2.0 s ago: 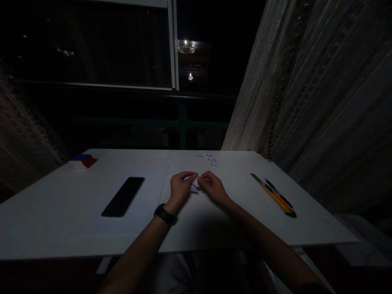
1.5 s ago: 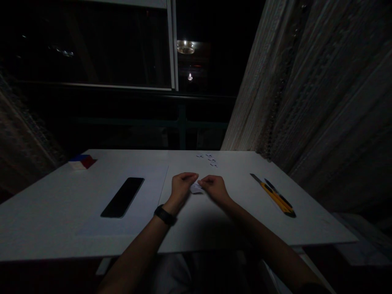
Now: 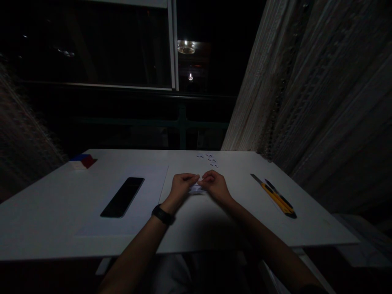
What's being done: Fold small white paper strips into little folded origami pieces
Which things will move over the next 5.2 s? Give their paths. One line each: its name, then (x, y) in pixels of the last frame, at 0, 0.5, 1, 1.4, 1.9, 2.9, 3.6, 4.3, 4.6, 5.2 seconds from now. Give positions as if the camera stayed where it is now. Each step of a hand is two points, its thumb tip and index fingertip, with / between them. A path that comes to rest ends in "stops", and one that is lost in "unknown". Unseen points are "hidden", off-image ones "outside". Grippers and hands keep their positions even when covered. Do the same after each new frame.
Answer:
small folded white paper: (197, 188) (197, 189) (199, 190) (196, 183) (201, 188) (201, 188) (203, 192) (203, 186) (205, 187) (203, 179)
left hand: (199, 178)/(199, 178) (200, 179)/(200, 177) (200, 180)/(199, 181) (197, 176)/(195, 175) (202, 181)/(199, 184) (200, 183)/(198, 184) (205, 187)/(204, 186) (202, 181)/(200, 182) (203, 183)/(201, 184) (200, 176)/(198, 177)
right hand: (198, 182)/(203, 179) (199, 183)/(203, 178) (200, 182)/(202, 180) (200, 184)/(201, 174) (201, 181)/(203, 175) (197, 190)/(198, 180) (199, 193)/(201, 181) (196, 191)/(198, 178) (198, 193)/(199, 178) (195, 187)/(198, 178)

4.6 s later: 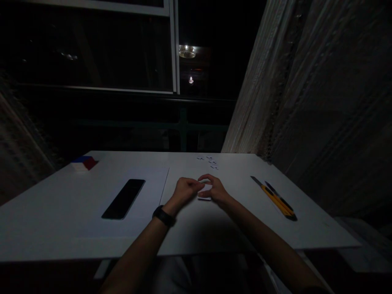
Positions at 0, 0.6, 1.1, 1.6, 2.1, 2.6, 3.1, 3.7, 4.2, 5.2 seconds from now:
small folded white paper: (206, 189) (204, 181) (203, 181) (202, 181) (203, 187) (202, 187) (203, 181) (202, 181) (200, 182) (201, 186)
left hand: (204, 185)/(203, 186) (201, 178)/(199, 179) (201, 180)/(199, 183) (201, 180)/(199, 182) (202, 182)/(200, 189) (201, 181)/(200, 185) (200, 178)/(200, 181) (200, 180)/(198, 184) (199, 179)/(196, 183) (199, 179)/(198, 187)
right hand: (199, 195)/(200, 180) (196, 189)/(199, 180) (197, 192)/(200, 180) (197, 190)/(199, 178) (202, 180)/(204, 180) (202, 179)/(204, 179) (197, 190)/(201, 179) (196, 190)/(200, 179) (197, 188)/(200, 179) (202, 186)/(204, 177)

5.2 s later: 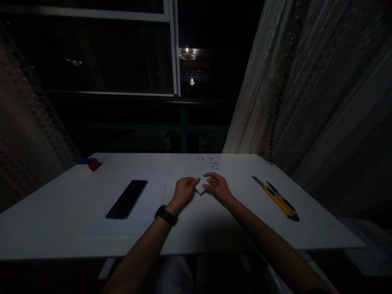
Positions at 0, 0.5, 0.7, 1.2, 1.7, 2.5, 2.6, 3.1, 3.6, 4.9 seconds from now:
left hand: (200, 179)/(199, 187) (201, 181)/(199, 190) (201, 181)/(200, 188) (198, 178)/(199, 182) (198, 178)/(198, 176) (198, 178)/(198, 175) (198, 178)/(197, 174) (197, 177)/(197, 173) (198, 179)/(196, 173) (198, 181)/(197, 177)

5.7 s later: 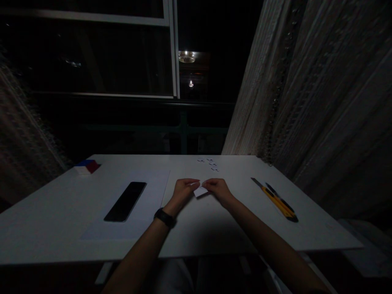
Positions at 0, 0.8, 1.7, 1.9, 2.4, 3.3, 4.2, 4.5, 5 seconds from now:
small folded white paper: (200, 190) (200, 193) (201, 193) (201, 193) (202, 197) stops
left hand: (201, 184)/(200, 182) (202, 186)/(201, 184) (202, 187)/(200, 183) (200, 184)/(200, 184) (201, 185)/(201, 188) (200, 186)/(200, 191) (202, 186)/(204, 188) stops
right hand: (203, 185)/(203, 186) (202, 188)/(202, 188) (202, 186)/(203, 187) (201, 186)/(203, 186) (200, 190)/(204, 187) (200, 191)/(204, 188) (200, 193)/(205, 186) stops

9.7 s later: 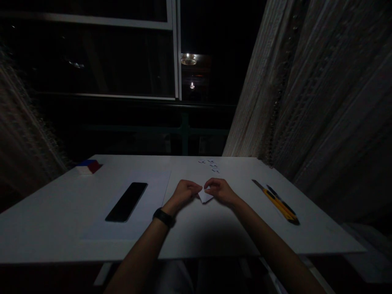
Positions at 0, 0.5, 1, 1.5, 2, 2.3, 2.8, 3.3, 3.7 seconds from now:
small folded white paper: (205, 195) (205, 193) (205, 193) (207, 193) (207, 192) (206, 191) (205, 188) stops
right hand: (206, 192)/(206, 189) (204, 200)/(200, 190) (203, 196)/(200, 190) (204, 199)/(201, 194) (204, 199)/(202, 196) (202, 196)/(202, 194) (202, 190)/(203, 188) (202, 191)/(205, 186) (203, 191)/(206, 182)

